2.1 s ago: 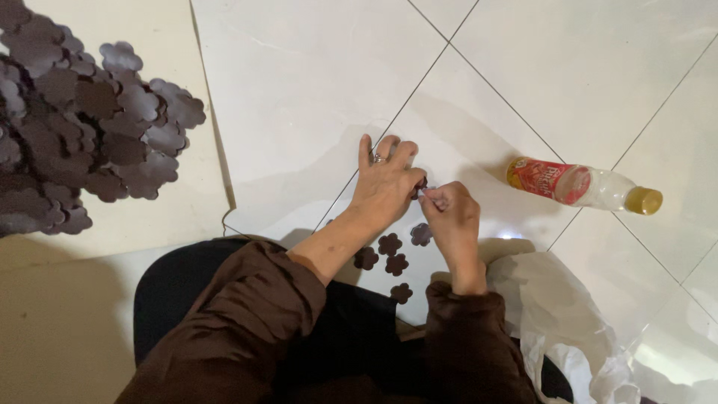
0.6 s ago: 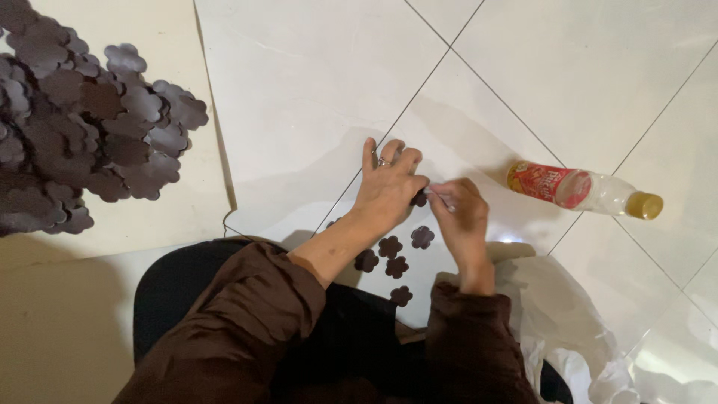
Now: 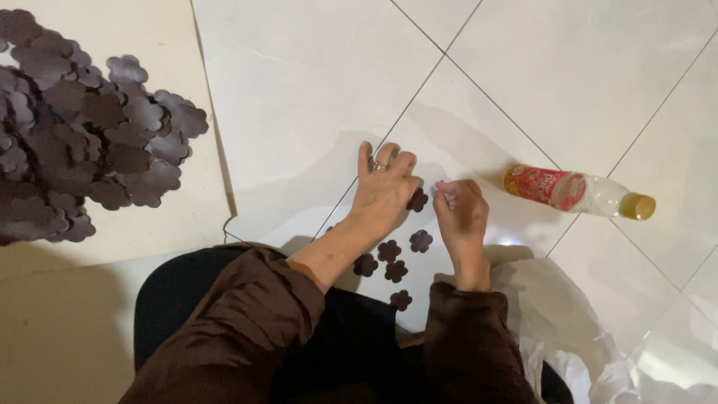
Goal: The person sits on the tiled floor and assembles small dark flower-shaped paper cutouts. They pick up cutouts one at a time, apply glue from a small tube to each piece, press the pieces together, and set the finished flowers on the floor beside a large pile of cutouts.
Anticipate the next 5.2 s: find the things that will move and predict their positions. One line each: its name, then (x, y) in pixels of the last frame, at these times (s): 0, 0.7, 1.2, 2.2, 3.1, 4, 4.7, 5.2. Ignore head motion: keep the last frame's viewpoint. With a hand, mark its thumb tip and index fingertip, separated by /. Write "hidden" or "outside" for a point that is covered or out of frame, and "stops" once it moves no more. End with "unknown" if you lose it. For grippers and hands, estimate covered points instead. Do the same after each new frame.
small crumpled gray-white wipe: (440, 191) (431, 194) (450, 188) (414, 194) (419, 188) (428, 201) (428, 203) (431, 216)
left hand: (404, 192)/(411, 193) (407, 196)/(413, 194) (398, 241)/(409, 216) (383, 265)/(410, 205) (382, 267)/(412, 204) (383, 265)/(411, 205) (380, 267)/(411, 206) (393, 245)/(410, 206)
right hand: (434, 191)/(435, 186) (430, 196)/(432, 193) (451, 188)/(455, 187) (414, 199)/(413, 192) (422, 190)/(421, 187) (426, 198)/(430, 196) (431, 198)/(434, 198) (431, 210)/(435, 207)

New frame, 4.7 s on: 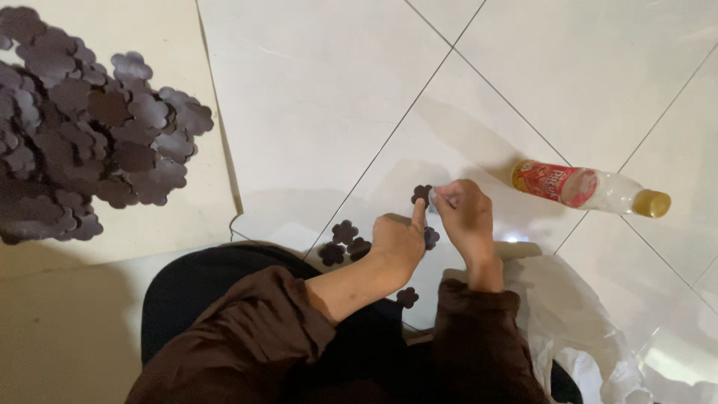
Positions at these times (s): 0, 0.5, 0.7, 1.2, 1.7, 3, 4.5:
small crumpled gray-white wipe: (434, 199) (437, 212) (435, 204) (466, 203) (431, 190) (430, 193) (443, 207)
left hand: (386, 263)/(417, 202) (399, 241)/(416, 202) (419, 207)/(418, 201) (424, 200)/(416, 205) (414, 190)/(409, 190) (416, 190)/(412, 189) (414, 191)/(415, 189)
right hand: (437, 194)/(440, 194) (437, 206)/(441, 203) (438, 200)/(442, 197) (468, 195)/(475, 195) (432, 190)/(437, 186) (432, 189)/(439, 189) (447, 205)/(449, 203)

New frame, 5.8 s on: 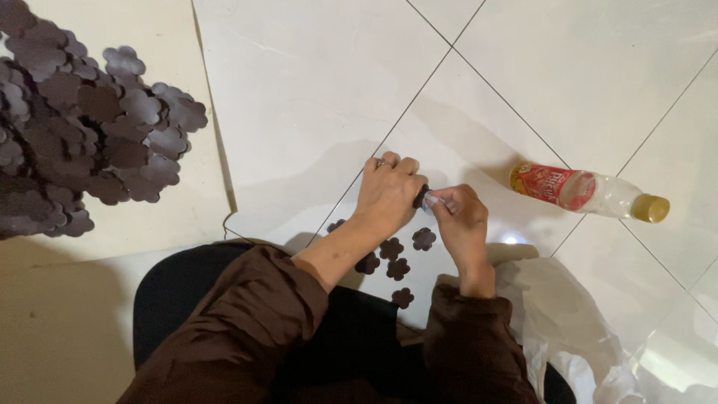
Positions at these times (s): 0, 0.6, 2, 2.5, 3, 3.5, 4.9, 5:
small crumpled gray-white wipe: (431, 201) (428, 190) (454, 201) (433, 204) (434, 197) (436, 202) (434, 193) (430, 195)
right hand: (430, 199)/(430, 197) (430, 188)/(433, 185) (457, 196)/(464, 197) (432, 199)/(434, 198) (435, 193)/(441, 192) (438, 200)/(437, 199) (436, 190)/(440, 188) (432, 191)/(435, 189)

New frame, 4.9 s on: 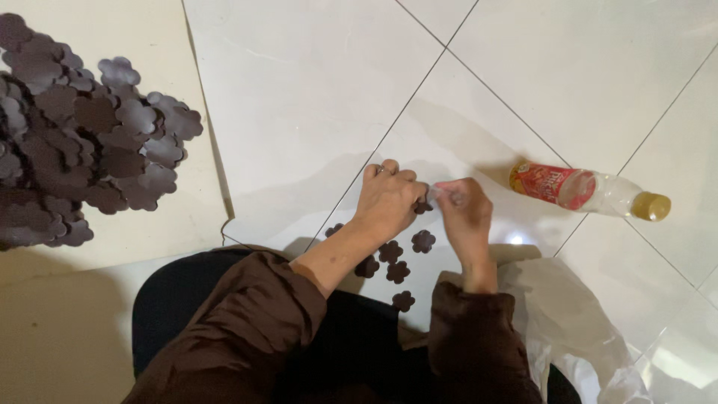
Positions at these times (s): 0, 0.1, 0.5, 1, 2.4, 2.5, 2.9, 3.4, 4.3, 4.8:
small crumpled gray-white wipe: (434, 194) (431, 196) (431, 194) (441, 201) (458, 195) (454, 194) (431, 203) (431, 194) (426, 198) (425, 192)
left hand: (413, 203)/(418, 204) (413, 204)/(416, 205) (410, 204)/(414, 203) (409, 204)/(415, 200) (414, 197)/(425, 197) (412, 195)/(422, 197) (410, 198)/(413, 202) (412, 196)/(417, 200) (412, 199)/(414, 187) (411, 198)/(415, 187)
right hand: (437, 191)/(440, 189) (432, 192)/(435, 189) (433, 188)/(440, 187) (438, 196)/(445, 193) (460, 192)/(466, 189) (456, 192)/(464, 191) (432, 201)/(436, 198) (433, 190)/(441, 190) (429, 199)/(434, 196) (432, 193)/(434, 187)

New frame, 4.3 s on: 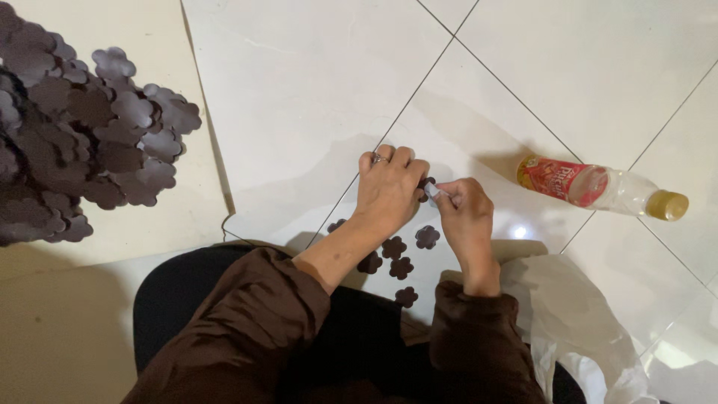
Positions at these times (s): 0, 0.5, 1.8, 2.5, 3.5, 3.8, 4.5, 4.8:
small dark brown flower cutout: (425, 190) (422, 191) (422, 190) (423, 192) (464, 186) (443, 176) (429, 170) (430, 172)
small crumpled gray-white wipe: (432, 191) (431, 184) (430, 180) (465, 188) (472, 198) (454, 189) (435, 186) (471, 177)
left hand: (417, 191)/(420, 180) (416, 191)/(420, 179) (415, 191)/(418, 179) (417, 183)/(424, 181) (459, 194)/(475, 178) (438, 183)/(455, 168) (424, 178)/(439, 163) (428, 180)/(437, 168)
right hand: (434, 192)/(440, 189) (437, 185)/(440, 180) (434, 184)/(439, 181) (468, 187)/(469, 187) (477, 203)/(485, 193) (454, 190)/(462, 188) (439, 189)/(446, 187) (481, 173)/(480, 171)

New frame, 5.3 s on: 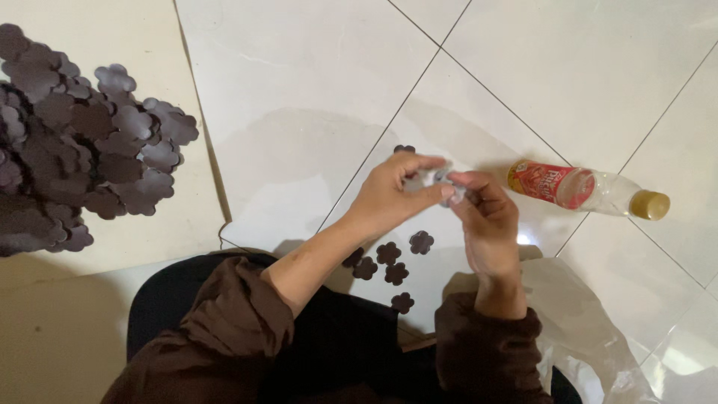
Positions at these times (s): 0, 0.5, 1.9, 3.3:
small crumpled gray-white wipe: (444, 185) (442, 185) (441, 178) (461, 184)
left hand: (446, 191)/(442, 167) (440, 189)/(439, 182) (441, 178)/(440, 174) (426, 167)/(411, 189)

